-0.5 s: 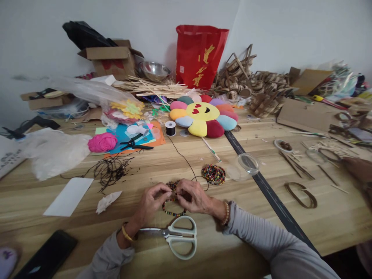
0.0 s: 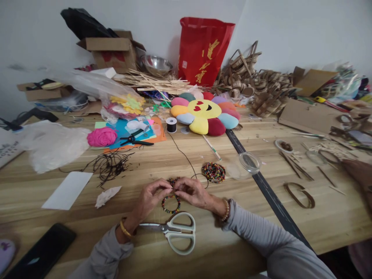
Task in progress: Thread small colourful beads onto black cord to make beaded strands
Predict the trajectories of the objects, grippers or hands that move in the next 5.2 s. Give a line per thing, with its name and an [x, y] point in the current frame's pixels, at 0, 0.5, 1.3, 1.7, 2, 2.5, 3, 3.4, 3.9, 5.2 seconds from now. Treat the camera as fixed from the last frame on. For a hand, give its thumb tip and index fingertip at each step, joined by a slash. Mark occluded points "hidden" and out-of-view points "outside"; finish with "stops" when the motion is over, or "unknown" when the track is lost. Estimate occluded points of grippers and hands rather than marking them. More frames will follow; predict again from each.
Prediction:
right hand: [175, 193]/[176, 191] [175, 191]/[175, 191] [176, 187]/[174, 190] [177, 185]/[176, 186] [177, 185]/[177, 184] [179, 184]/[179, 186] [178, 190]/[178, 192] [177, 192]/[177, 195] [176, 192]/[176, 195] [174, 195]/[175, 195]

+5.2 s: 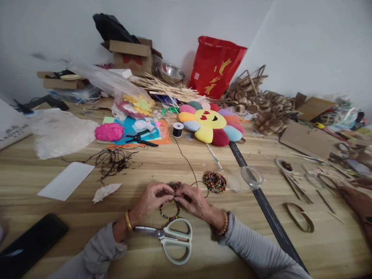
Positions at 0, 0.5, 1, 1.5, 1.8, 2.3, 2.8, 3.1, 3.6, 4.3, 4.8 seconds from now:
left hand: [172, 197]/[173, 196] [175, 197]/[172, 200] [173, 194]/[171, 198] [174, 195]/[176, 196] [177, 201]/[180, 202] [173, 197]/[176, 200] [167, 198]/[170, 202] stops
right hand: [175, 199]/[175, 199] [174, 202]/[176, 198] [177, 201]/[175, 194] [179, 191]/[179, 193] [183, 190]/[183, 189] [193, 193]/[191, 192] [184, 199]/[182, 202] [184, 198]/[184, 201] [186, 197]/[182, 198] [183, 200]/[182, 204] [181, 201]/[180, 205]

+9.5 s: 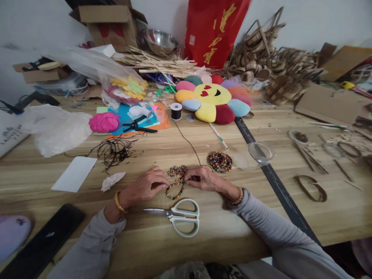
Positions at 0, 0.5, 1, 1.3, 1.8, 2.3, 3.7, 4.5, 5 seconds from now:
left hand: [167, 185]/[170, 189] [167, 187]/[169, 191] [166, 189]/[167, 193] [169, 189]/[170, 194] [169, 191]/[169, 197] [170, 194]/[170, 198] [175, 198]/[173, 200] [177, 196]/[173, 199] [174, 195]/[173, 196]

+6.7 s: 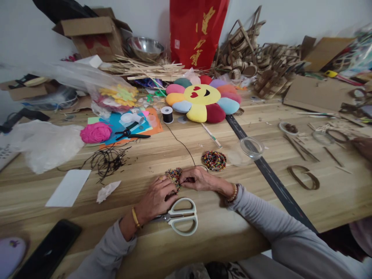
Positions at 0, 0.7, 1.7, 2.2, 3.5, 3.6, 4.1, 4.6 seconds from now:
black cord strung with colourful beads: [177, 190] [178, 190] [175, 195] [174, 195] [171, 195] [171, 196] [171, 196] [175, 196]
left hand: [178, 194]/[175, 196] [179, 194]/[180, 193] [175, 186]/[179, 187] [174, 186]/[179, 187] [162, 176]/[164, 178] [161, 177]/[165, 178] [164, 178]/[166, 180] [170, 189]/[171, 190]
right hand: [182, 185]/[181, 186] [182, 184]/[181, 186] [185, 180]/[175, 177] [187, 175]/[185, 176] [179, 170]/[179, 169] [180, 170]/[179, 169] [180, 170]/[181, 170] [183, 173]/[184, 175]

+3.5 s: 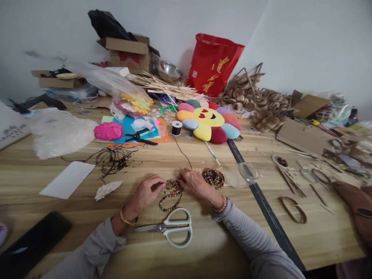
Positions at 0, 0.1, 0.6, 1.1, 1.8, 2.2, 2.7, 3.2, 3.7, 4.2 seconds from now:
left hand: [165, 183]/[167, 185] [165, 184]/[167, 186] [166, 186]/[168, 188] [170, 198]/[170, 199] [175, 200]/[174, 203] [176, 199]/[173, 205] [173, 191]/[171, 197] [164, 190]/[166, 192] [168, 190]/[168, 193] [171, 190]/[170, 188]
right hand: [180, 180]/[180, 180] [181, 181]/[180, 180] [182, 181]/[182, 181] [185, 184]/[186, 186] [192, 193]/[192, 197] [176, 203]/[176, 205] [175, 196]/[174, 195] [179, 187]/[178, 188] [178, 189]/[178, 193] [180, 191]/[179, 194]

